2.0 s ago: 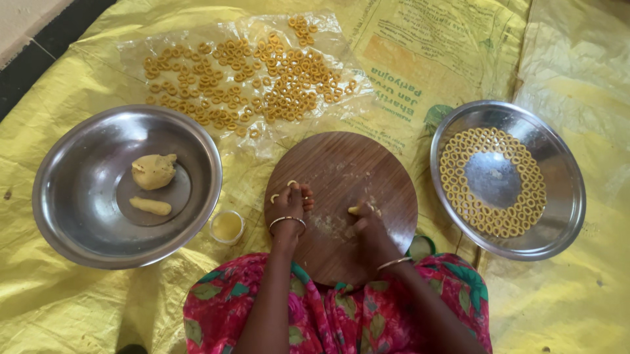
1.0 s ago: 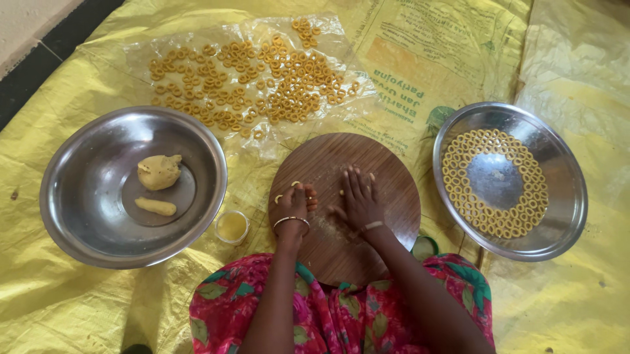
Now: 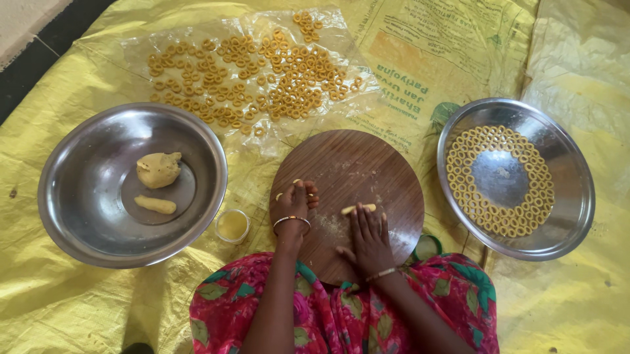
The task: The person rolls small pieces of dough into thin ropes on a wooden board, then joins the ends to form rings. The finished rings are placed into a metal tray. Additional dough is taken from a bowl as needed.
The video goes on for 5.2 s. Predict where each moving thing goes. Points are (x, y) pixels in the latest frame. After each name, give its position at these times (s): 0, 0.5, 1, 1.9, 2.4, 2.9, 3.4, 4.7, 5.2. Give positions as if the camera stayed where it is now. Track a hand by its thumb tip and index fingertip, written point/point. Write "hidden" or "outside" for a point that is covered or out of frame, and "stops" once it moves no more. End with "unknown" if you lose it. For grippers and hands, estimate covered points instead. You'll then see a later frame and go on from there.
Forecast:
dough rope: (358, 208) (359, 203) (362, 191) (366, 208) (362, 203) (361, 191) (356, 188) (353, 191) (358, 215)
right hand: (335, 247)/(356, 210) (341, 238)/(362, 202) (345, 208)/(365, 176) (356, 245)/(371, 208) (334, 233)/(350, 195) (325, 208)/(340, 174) (320, 198)/(332, 166) (329, 205)/(342, 171) (353, 250)/(369, 214)

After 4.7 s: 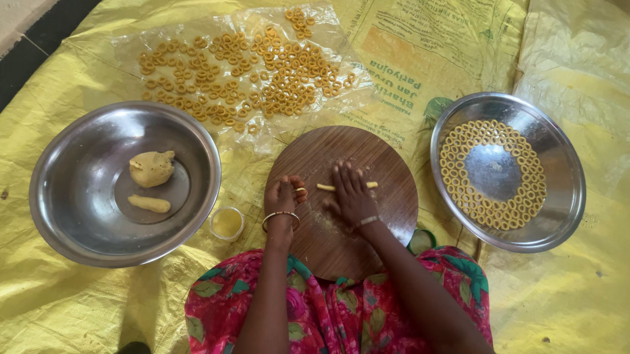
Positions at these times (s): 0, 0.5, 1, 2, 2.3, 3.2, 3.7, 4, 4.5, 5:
dough rope: (348, 187) (353, 211) (356, 193) (362, 190) (366, 194) (378, 198) stops
left hand: (284, 176)/(298, 180) (286, 178)/(298, 182) (285, 178)/(297, 181) (286, 180)/(298, 184) (286, 179)/(298, 184) (288, 179)/(300, 184) (289, 179)/(301, 183) (289, 178)/(301, 183) (288, 178)/(301, 182) (345, 208)/(344, 206)
right hand: (324, 201)/(337, 168) (348, 245)/(363, 210) (353, 213)/(370, 179) (365, 202)/(383, 169) (373, 211)/(385, 178) (418, 195)/(417, 185) (408, 196)/(410, 191) (411, 197)/(416, 193) (422, 197)/(427, 192) (368, 213)/(365, 207)

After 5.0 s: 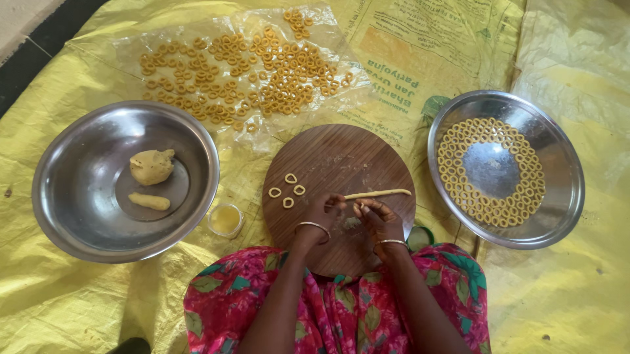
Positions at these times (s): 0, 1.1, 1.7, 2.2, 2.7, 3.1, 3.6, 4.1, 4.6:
dough rope: (377, 194) (376, 191) (376, 193) (372, 191) (370, 174) (370, 197) (365, 183) (365, 188) (364, 198)
left hand: (343, 203)/(342, 201) (339, 197)/(344, 200) (321, 187)/(315, 187) (304, 179)/(308, 181) (302, 174)/(306, 185) (303, 178)/(306, 178) (289, 175)/(294, 174) stops
right hand: (366, 209)/(364, 202) (352, 208)/(349, 200) (383, 210)/(397, 188) (369, 215)/(386, 185) (353, 178)/(371, 151) (359, 229)/(375, 197) (335, 203)/(351, 171) (325, 200)/(338, 169) (320, 228)/(334, 193)

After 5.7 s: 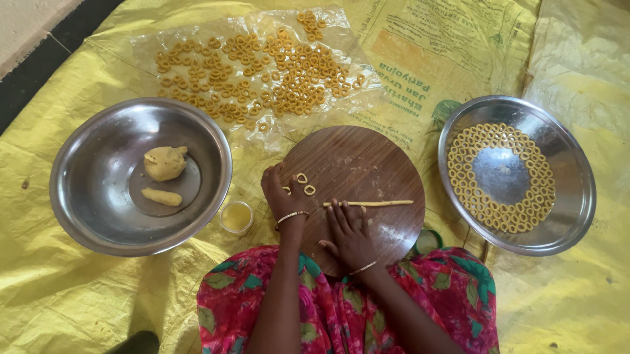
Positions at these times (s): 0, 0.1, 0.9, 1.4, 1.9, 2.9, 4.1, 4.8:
dough rope: (369, 204) (369, 200) (381, 218) stops
small round dough ring: (309, 190) (309, 190) (314, 189) (357, 179) (456, 151) (457, 173) stops
steel tray of dough rings: (517, 175) (517, 175) (517, 175) (517, 175) (492, 163) (493, 187) stops
left hand: (294, 176)/(281, 161) (295, 177)/(282, 163) (285, 177)/(281, 167) (298, 186)/(294, 179) (419, 203)/(389, 172) (378, 210)/(370, 183) (371, 219)/(368, 187) (373, 219)/(367, 183)
right hand: (320, 240)/(331, 206) (320, 229)/(331, 196) (315, 188)/(318, 182) (353, 182)/(359, 181) (442, 158)/(441, 159) (446, 182)/(449, 181) (450, 181)/(450, 178) (438, 184)/(442, 182)

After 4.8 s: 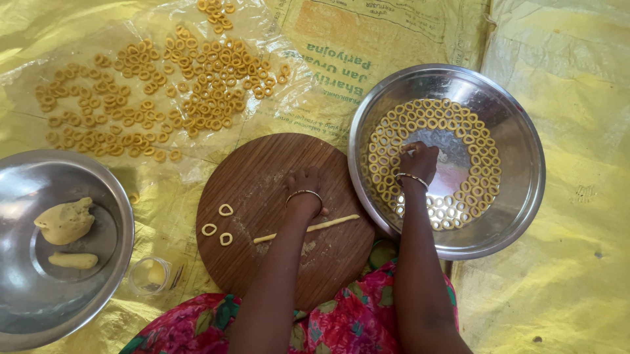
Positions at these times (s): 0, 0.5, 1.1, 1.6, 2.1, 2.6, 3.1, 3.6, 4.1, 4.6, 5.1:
small teardrop dough ring: (225, 209) (225, 209) (225, 209) (229, 201) (328, 183) (341, 176) (345, 170) (339, 173) (341, 176) (416, 168) (418, 173)
left hand: (325, 215)/(316, 174) (284, 174)/(282, 171) (219, 206)/(210, 202) (230, 197)/(219, 194) (321, 184)/(313, 167) (321, 167)/(316, 156) (334, 180)/(330, 172) (329, 180)/(329, 173) (320, 187)/(317, 174) (317, 215)/(313, 201) (319, 193)/(316, 196)
right hand: (404, 155)/(407, 151) (374, 172)/(371, 166) (373, 153)/(371, 149) (359, 163)/(354, 157) (330, 184)/(320, 176) (338, 173)/(333, 166) (348, 170)/(344, 165) (342, 171)/(338, 164) (341, 174)/(340, 170) (413, 173)/(414, 167) (420, 172)/(422, 171)

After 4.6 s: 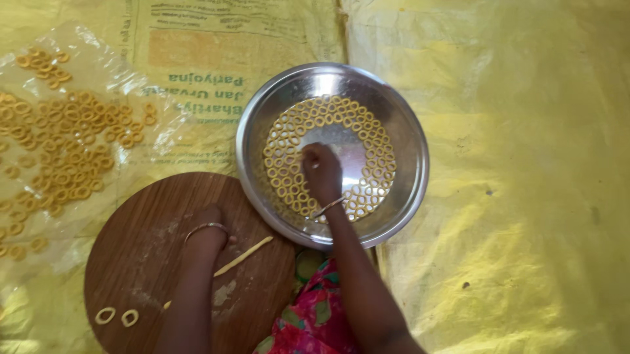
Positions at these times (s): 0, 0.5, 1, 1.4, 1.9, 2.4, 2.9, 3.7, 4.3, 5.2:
left hand: (225, 231)/(218, 217) (221, 208)/(221, 211) (225, 212)/(221, 211) (226, 213)/(220, 207) (224, 212)/(221, 208) (231, 224)/(227, 214) (230, 225)/(221, 213) (232, 218)/(224, 208) (232, 229)/(226, 221) (228, 224)/(224, 219)
right hand: (306, 160)/(305, 154) (316, 156)/(318, 154) (323, 156)/(323, 151) (320, 155)/(323, 152) (317, 158)/(318, 154) (318, 159)/(319, 157) (321, 158)/(323, 152) (312, 166)/(315, 157) (312, 147)/(312, 142) (308, 144)/(311, 140)

